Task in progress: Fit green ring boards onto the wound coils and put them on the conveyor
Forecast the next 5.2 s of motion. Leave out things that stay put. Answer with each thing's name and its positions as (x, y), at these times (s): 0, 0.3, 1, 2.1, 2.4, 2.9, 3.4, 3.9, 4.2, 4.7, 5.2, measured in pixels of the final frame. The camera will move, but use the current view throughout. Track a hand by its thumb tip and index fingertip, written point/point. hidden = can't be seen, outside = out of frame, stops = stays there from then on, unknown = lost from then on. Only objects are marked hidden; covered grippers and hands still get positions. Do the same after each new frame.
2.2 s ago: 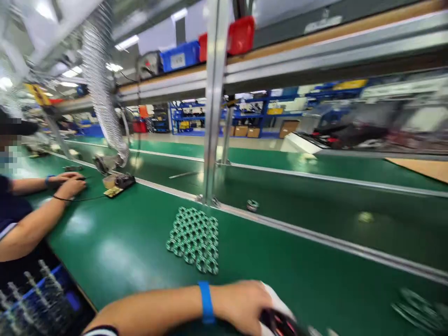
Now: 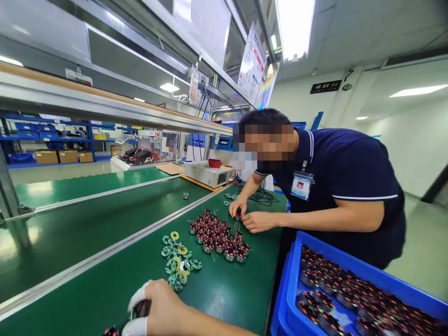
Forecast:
wound copper coil: hidden outside (39, 325) outside outside outside outside (69, 323) (76, 317) (75, 329) outside
green ring board: hidden (105, 303) (55, 296) (47, 330) (49, 330) (57, 325) (65, 321) (72, 317) (73, 315) (76, 324) outside
right hand: outside/(126, 319) (109, 290)/(120, 296) (110, 311)/(113, 288) (114, 334)/(107, 321) (113, 335)/(109, 315) unknown

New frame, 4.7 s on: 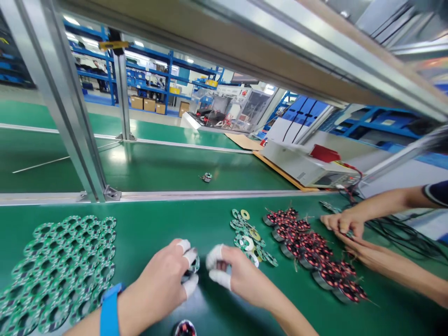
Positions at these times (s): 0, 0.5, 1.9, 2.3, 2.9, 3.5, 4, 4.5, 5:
wound copper coil: (191, 266) (134, 178) (68, 189) stops
green ring board: (193, 264) (135, 176) (68, 186) stops
wound copper coil: (185, 330) hidden (190, 259) (190, 264) (190, 258) stops
green ring board: hidden hidden (238, 209) (203, 244) (206, 245) (193, 255) stops
left hand: (189, 278)/(195, 270) (142, 177)/(140, 173) (179, 263)/(192, 242) (194, 244)/(194, 256) (195, 274)/(186, 254) (194, 265)/(183, 259) (195, 267)/(184, 260) (192, 263)/(184, 260) (186, 268)/(188, 259)

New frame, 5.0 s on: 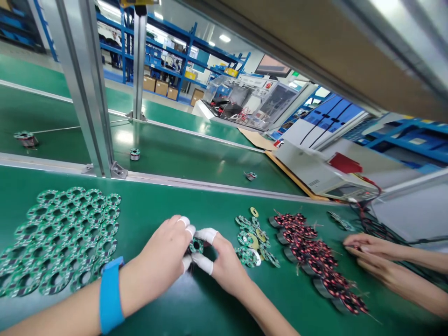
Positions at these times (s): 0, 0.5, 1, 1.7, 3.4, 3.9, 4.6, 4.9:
wound copper coil: (194, 248) (200, 247) (193, 249) (194, 247) (190, 244) (164, 207) (132, 161) (132, 161)
green ring board: (196, 246) (201, 244) (197, 246) (197, 245) (193, 243) (166, 204) (132, 156) (132, 156)
wound copper coil: hidden hidden hidden hidden hidden hidden (196, 260) (192, 247)
left hand: (188, 255)/(191, 247) (193, 263)/(193, 263) (196, 265)/(188, 246) (188, 255)/(187, 250) (193, 258)/(197, 236) unknown

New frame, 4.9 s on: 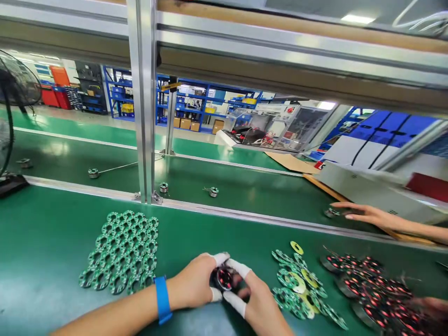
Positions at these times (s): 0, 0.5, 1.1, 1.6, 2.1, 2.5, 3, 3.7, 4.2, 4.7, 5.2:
wound copper coil: (223, 278) (217, 277) (216, 274) (228, 269) (219, 273) (217, 268) (214, 275) (217, 275) stops
green ring board: hidden hidden hidden (241, 259) (234, 274) (242, 269) (225, 270) (221, 270) stops
green ring board: hidden hidden hidden hidden hidden (272, 292) (254, 262) stops
left hand: (221, 295)/(232, 264) (217, 288)/(226, 260) (220, 291)/(220, 274) (226, 268)/(230, 265) (227, 266)/(223, 278) (233, 275)/(222, 273) (220, 292)/(209, 271) (220, 289)/(209, 272) (218, 287)/(209, 274) (217, 287)/(210, 274) (215, 284)/(210, 275)
right hand: (227, 290)/(221, 263) (221, 289)/(215, 272) (277, 250)/(279, 253) (243, 264)/(235, 251) (234, 284)/(234, 257) (241, 278)/(239, 260) (225, 279)/(221, 264) (222, 275)/(219, 262) (220, 279)/(219, 261) (221, 278)/(219, 264) (221, 278)/(212, 262)

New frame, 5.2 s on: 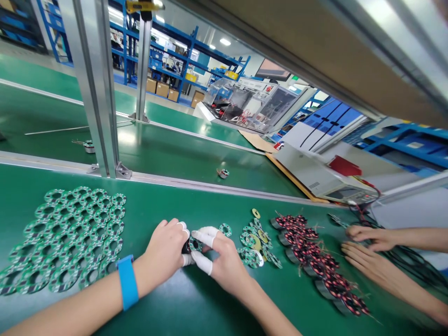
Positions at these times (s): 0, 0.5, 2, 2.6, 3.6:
left hand: (188, 252)/(184, 245) (189, 253)/(184, 246) (187, 253)/(184, 250) (194, 258)/(184, 247) (193, 259)/(194, 262)
right hand: (195, 250)/(187, 237) (192, 249)/(188, 241) (196, 254)/(193, 247) (194, 255)/(191, 235) (200, 257)/(193, 237)

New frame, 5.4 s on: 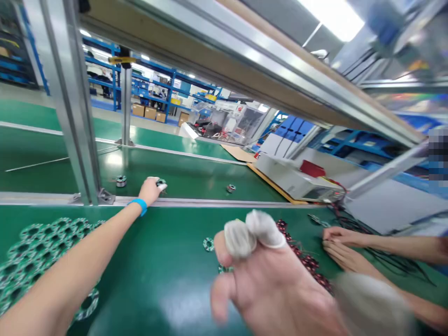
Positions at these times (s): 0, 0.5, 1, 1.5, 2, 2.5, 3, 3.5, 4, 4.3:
wound copper coil: (160, 186) (145, 187) stops
green ring board: (160, 182) (146, 183) stops
green ring board: (209, 245) (209, 245) (209, 245) (209, 245) (209, 245) (208, 245) (191, 258) (195, 252) (181, 265) (181, 263)

